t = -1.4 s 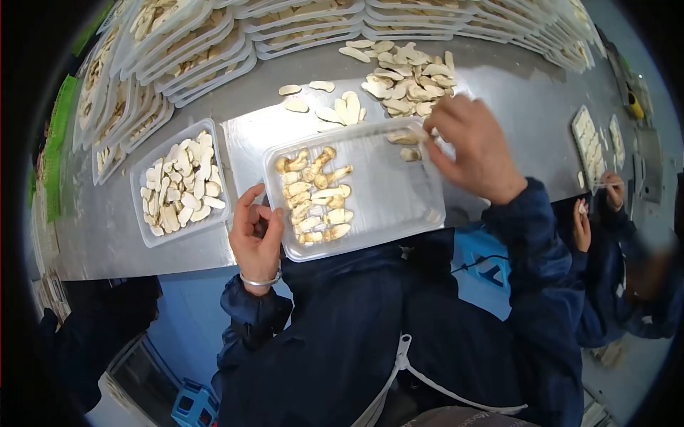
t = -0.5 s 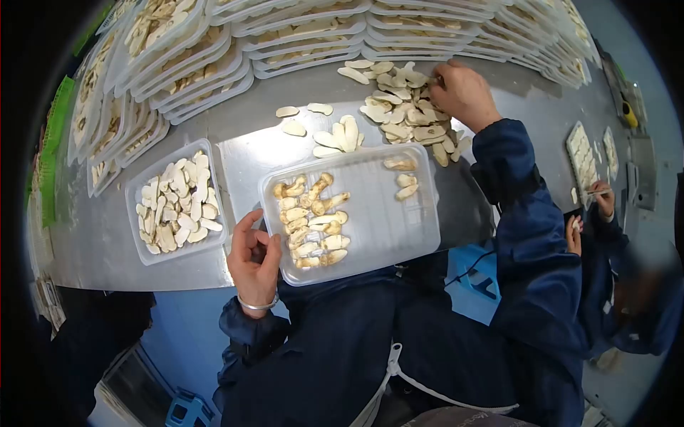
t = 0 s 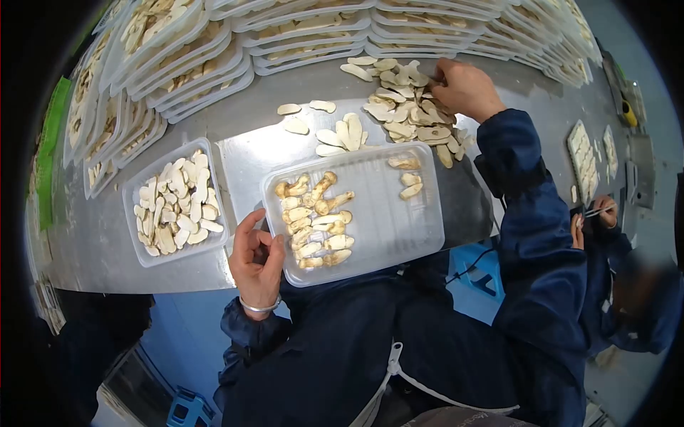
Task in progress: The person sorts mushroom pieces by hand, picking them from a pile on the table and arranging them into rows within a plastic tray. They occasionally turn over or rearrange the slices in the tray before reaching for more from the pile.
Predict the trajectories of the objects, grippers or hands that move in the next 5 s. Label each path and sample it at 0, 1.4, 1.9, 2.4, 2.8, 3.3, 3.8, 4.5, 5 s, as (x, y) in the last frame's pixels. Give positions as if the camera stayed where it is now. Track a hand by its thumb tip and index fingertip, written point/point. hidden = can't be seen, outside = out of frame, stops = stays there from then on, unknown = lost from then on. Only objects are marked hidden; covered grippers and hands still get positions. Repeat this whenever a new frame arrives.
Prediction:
thin mushroom slice: hidden hidden (467, 149) (432, 191) (403, 225) stops
right hand: (438, 87)/(443, 77) (476, 140)/(471, 128) (483, 163)/(481, 157) (424, 236)/(422, 232) (468, 181)/(470, 176) (448, 113)/(448, 108) (436, 118)/(439, 114) (409, 88)/(410, 78) (463, 79)/(460, 76)

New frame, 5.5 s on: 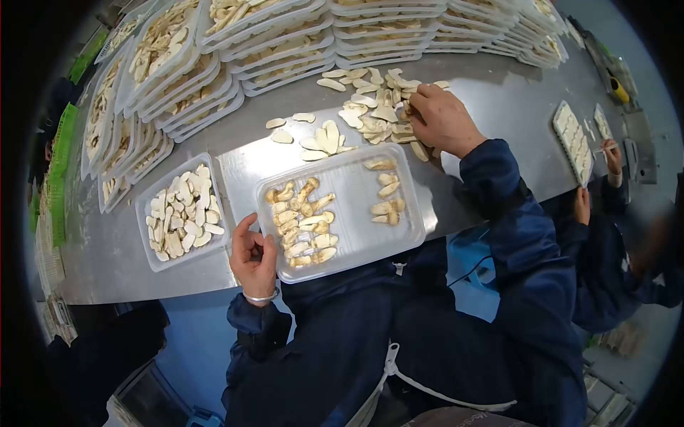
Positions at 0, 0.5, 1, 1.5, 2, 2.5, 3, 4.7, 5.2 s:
short tan mushroom piece: hidden (423, 173) (397, 232) stops
golden-brown mushroom piece: hidden (409, 109) (409, 109) (398, 151) (386, 197) (373, 241) stops
narrow pale mushroom slice: hidden hidden hidden hidden hidden hidden hidden (352, 232) (359, 219)
right hand: (418, 115)/(418, 111) (438, 171)/(436, 163) (414, 224)/(412, 219) (415, 105)/(419, 100) (428, 110)/(431, 106) (387, 243)/(386, 235) (374, 112)/(369, 103) (375, 236)/(367, 228) (383, 212)/(377, 206)

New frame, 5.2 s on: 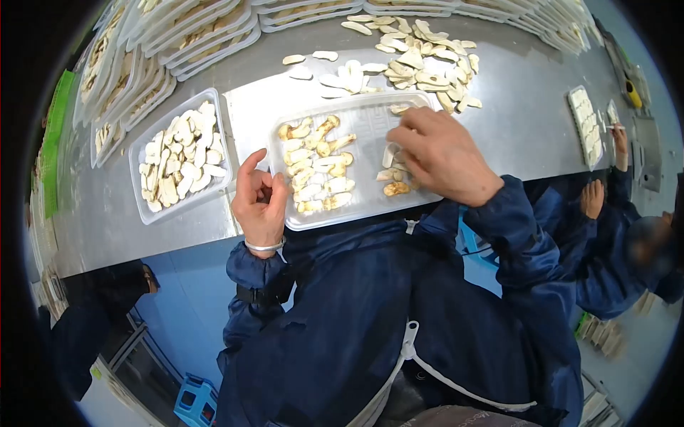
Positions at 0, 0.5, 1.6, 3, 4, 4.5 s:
right hand: (410, 154)/(404, 147) (393, 153)/(386, 146) (386, 68)/(384, 61) (453, 70)/(433, 60) (433, 68)/(434, 61) (420, 58)/(424, 57)

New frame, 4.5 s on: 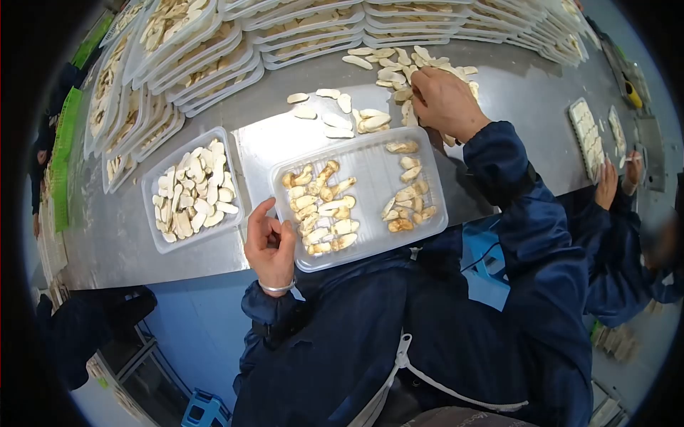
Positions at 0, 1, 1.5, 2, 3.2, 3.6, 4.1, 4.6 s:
mushroom slice with dark spot: hidden (434, 115) (432, 112) (380, 190) stops
right hand: (420, 93)/(424, 91) (402, 175)/(402, 170) (446, 110)/(447, 106) (397, 185)/(396, 182) (457, 134)/(463, 130) (466, 128)/(473, 128) (398, 175)/(402, 170) (448, 144)/(455, 139)

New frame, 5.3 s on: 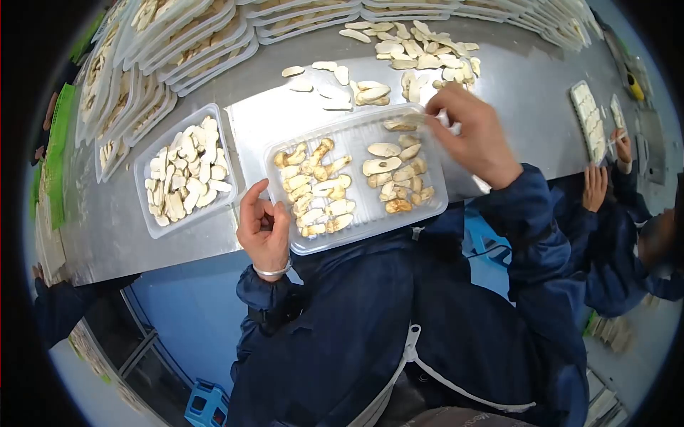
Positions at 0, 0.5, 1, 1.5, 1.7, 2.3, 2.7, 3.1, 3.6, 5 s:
long cream mushroom slice: (409, 120) (378, 139) stops
pair of white mushroom slices: (372, 92) (372, 92) (372, 92) (366, 91) (365, 88) (353, 126) (351, 132) (348, 139) stops
slender beige mushroom slice: hidden hidden hidden hidden hidden hidden hidden (369, 101) (380, 89) hidden
right hand: (434, 118)/(438, 115) (394, 127)/(395, 123) (375, 92)/(380, 82) (375, 88)/(380, 78) (376, 90)/(381, 80) (370, 117)/(363, 110) (358, 141)/(356, 135) (396, 120)/(398, 118) (384, 87)/(382, 83) (375, 88)/(374, 82)

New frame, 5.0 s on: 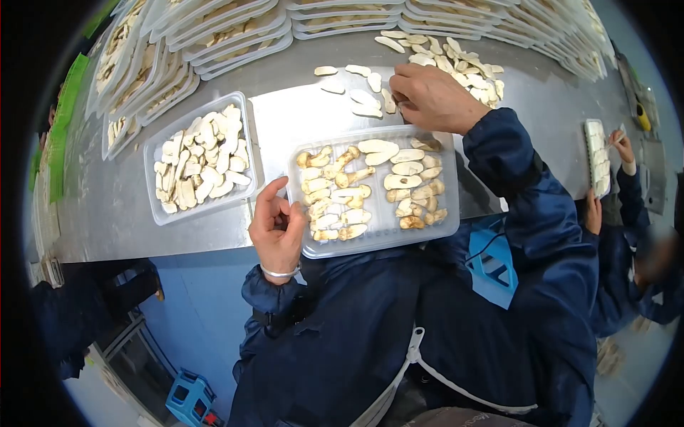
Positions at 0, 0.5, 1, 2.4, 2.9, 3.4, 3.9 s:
right hand: (407, 101)/(406, 95) (418, 98)/(412, 88) (404, 148)/(400, 140) (424, 165)/(416, 155) (465, 140)/(459, 128) (467, 109)/(470, 102) (474, 78)/(467, 69)

